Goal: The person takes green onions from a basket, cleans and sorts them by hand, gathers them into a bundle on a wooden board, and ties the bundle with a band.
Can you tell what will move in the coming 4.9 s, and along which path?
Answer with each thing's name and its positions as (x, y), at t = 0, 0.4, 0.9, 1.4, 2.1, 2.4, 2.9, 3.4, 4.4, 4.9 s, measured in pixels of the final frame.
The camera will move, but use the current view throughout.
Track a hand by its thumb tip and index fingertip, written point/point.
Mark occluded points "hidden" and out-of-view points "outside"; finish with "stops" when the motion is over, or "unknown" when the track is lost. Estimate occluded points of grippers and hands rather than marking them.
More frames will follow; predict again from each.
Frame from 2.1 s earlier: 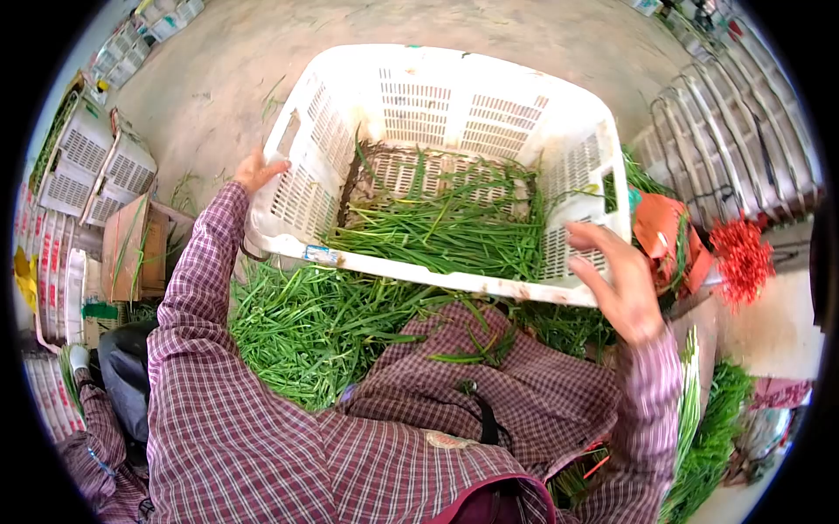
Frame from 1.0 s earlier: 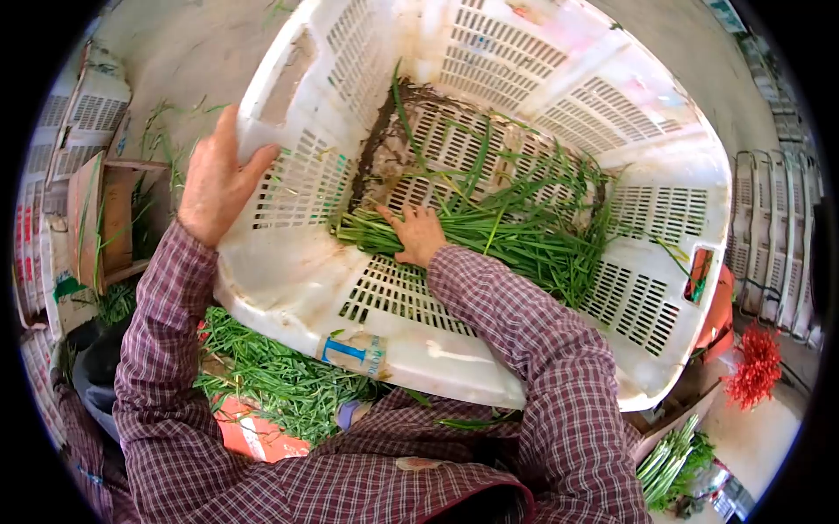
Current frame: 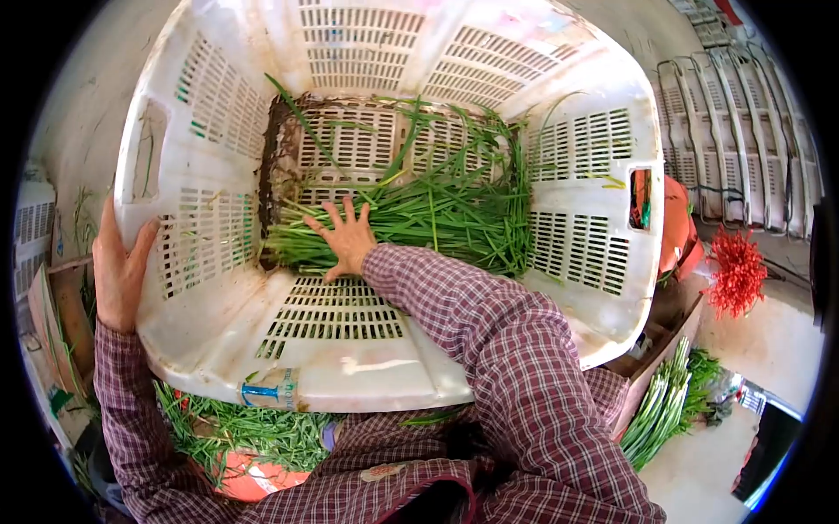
white plastic basket: (393, 190) (385, 189) (381, 193) (371, 198) (375, 186) (373, 178) (367, 186) (354, 184) (467, 205) outside
bunch of green onions: (400, 225) (395, 223) (366, 192) (389, 221) (350, 190) (405, 144) (340, 194) (366, 207) (781, 396) hidden
left hand: (147, 222)/(133, 190) (146, 222)/(131, 192) (150, 221)/(130, 203) (151, 220)/(131, 204) (149, 222)/(128, 201) (154, 218)/(128, 200) (152, 218)/(123, 199) (152, 222)/(123, 205) unknown
right hand: (326, 282)/(305, 215) (342, 237)/(312, 199) (350, 210)/(343, 146) (346, 265)/(313, 208) (357, 210)/(345, 150) (376, 119)/(412, 41) (324, 220)/(296, 165) (317, 231)/(288, 181) unknown

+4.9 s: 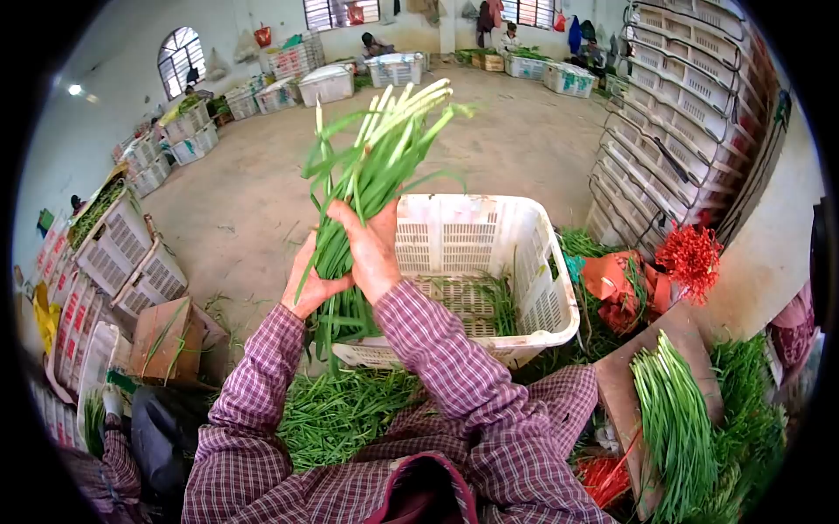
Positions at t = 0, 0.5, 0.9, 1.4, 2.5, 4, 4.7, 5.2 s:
bunch of green onions: (357, 216) (296, 283) (294, 310) (303, 306) (296, 307) (321, 324) (315, 323) (299, 325)
left hand: (351, 277)/(326, 214) (284, 349)/(287, 302) (276, 361)/(279, 318) (286, 352)/(281, 311) (282, 349)/(274, 307) (308, 377)/(316, 344) (294, 375)/(317, 373) (286, 376)/(325, 339)
right hand: (333, 207)/(368, 170) (489, 202)/(468, 202) (559, 192)/(533, 190) (372, 258)/(387, 249) (402, 259)/(414, 258) (372, 268)/(383, 259) (374, 274)/(377, 273) (548, 209)/(537, 204)

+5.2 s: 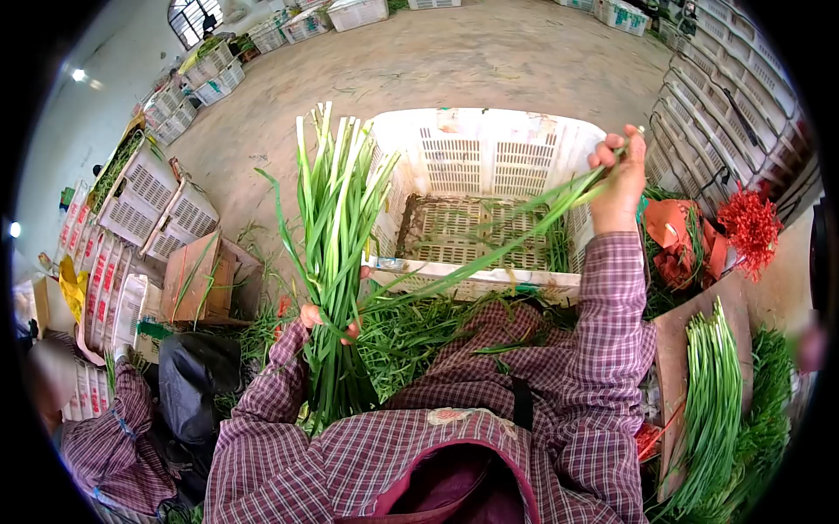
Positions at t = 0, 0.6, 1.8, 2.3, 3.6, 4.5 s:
bunch of green onions: (336, 255) (322, 260) (318, 261) (339, 259) (369, 271) (380, 281)
left hand: (320, 317)/(366, 271) (304, 323)/(353, 263) (311, 300)/(331, 277) (329, 318)/(352, 309) (336, 298)/(389, 294) (354, 297)/(376, 287)
right hand: (637, 135)/(624, 128) (465, 173)/(474, 167) (481, 235)/(477, 222) (436, 174)/(430, 178) (401, 163)/(407, 149) (531, 20)/(518, 25)

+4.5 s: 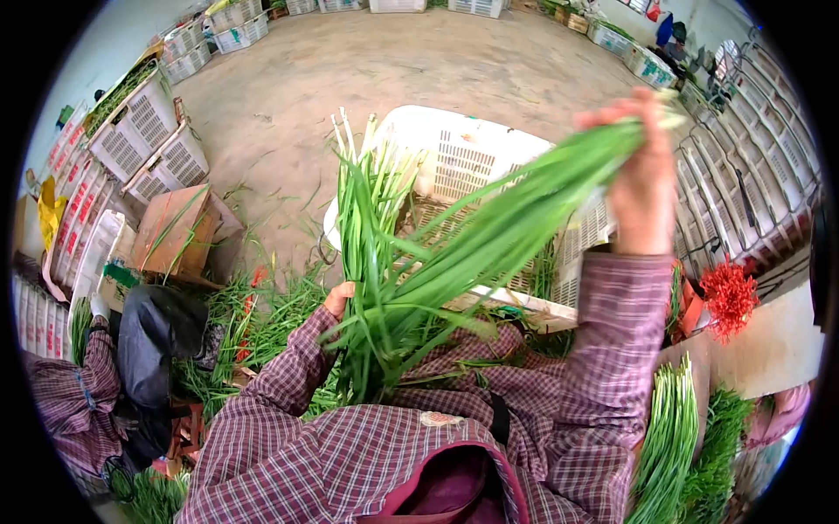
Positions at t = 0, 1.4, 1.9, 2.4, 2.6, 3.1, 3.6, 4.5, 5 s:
bunch of green onions: (406, 282) (367, 246) (350, 239) (378, 250) (386, 252) (406, 248) (399, 256) (334, 218) (320, 219)
left hand: (353, 287)/(376, 280) (344, 303)/(358, 274) (326, 302)/(343, 266) (345, 287)/(379, 275) (352, 291)/(374, 279) (381, 298)/(381, 262) (345, 262)/(365, 258) (348, 246)/(356, 217) (333, 252)/(333, 250)
right hand: (646, 98)/(625, 91) (448, 170)/(468, 155) (425, 167)/(426, 169) (437, 161)/(433, 155) (445, 158)/(438, 161) (421, 160)/(432, 161) (440, 176)/(431, 168) (387, 151)/(401, 138) (457, 136)/(471, 127)

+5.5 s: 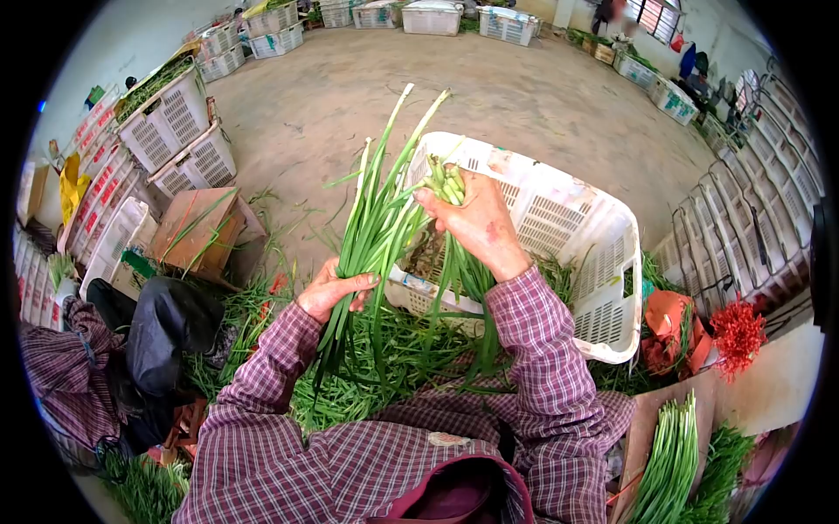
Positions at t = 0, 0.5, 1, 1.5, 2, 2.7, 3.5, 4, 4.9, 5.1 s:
bunch of green onions: (406, 242) (349, 239) (483, 259) (519, 264) (485, 258) (450, 239) (560, 269) (443, 248) (495, 254) (549, 247)
left hand: (374, 278)/(373, 282) (356, 277)/(359, 276) (371, 281)/(370, 278) (364, 283)/(364, 280) (384, 289)/(381, 281) (380, 279)/(378, 272) (317, 266)/(328, 256) (381, 274)/(395, 260) (364, 245)/(379, 245) (350, 246)/(363, 246)
right hand: (420, 196)/(436, 189) (497, 192)/(517, 170) (465, 181)/(476, 172) (527, 163)/(531, 170) (482, 174)/(483, 178) (423, 207)/(434, 187) (559, 180)/(579, 165) (426, 179)/(429, 158) (534, 159)/(537, 158) (591, 137)/(592, 142)

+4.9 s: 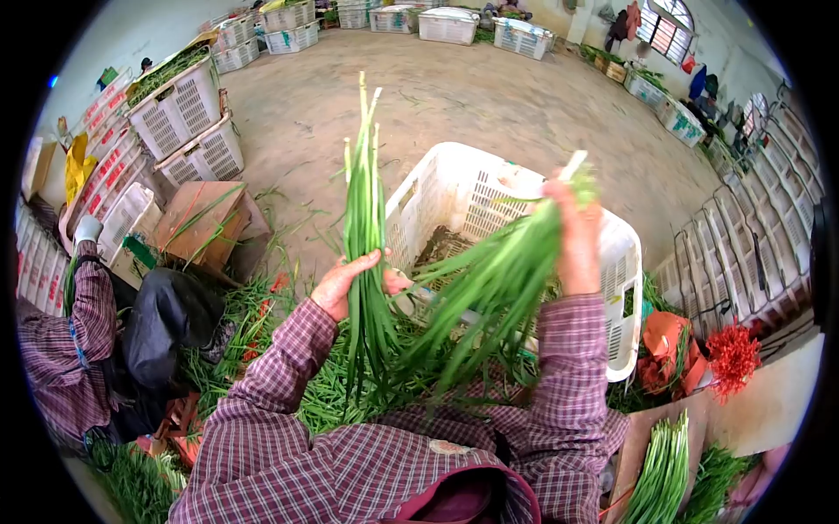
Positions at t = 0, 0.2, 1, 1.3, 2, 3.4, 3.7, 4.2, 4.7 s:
bunch of green onions: (505, 269) (559, 266) (479, 254) (469, 252) (470, 271) (524, 291) (527, 290) (527, 297) (505, 294)
left hand: (374, 252)/(389, 252) (361, 251)/(373, 252) (395, 268)/(404, 262) (406, 280)/(414, 275) (418, 289)/(423, 269) (458, 283)/(465, 281) (469, 294)/(473, 290) (416, 218)/(421, 229) (410, 221)/(416, 234)
right hand: (551, 179)/(552, 177) (606, 161)/(606, 165) (497, 163)/(498, 162) (488, 155)/(497, 156) (498, 170)/(498, 169) (592, 203)/(597, 200) (601, 205)/(604, 203) (522, 210)/(522, 205) (487, 218)/(495, 216)

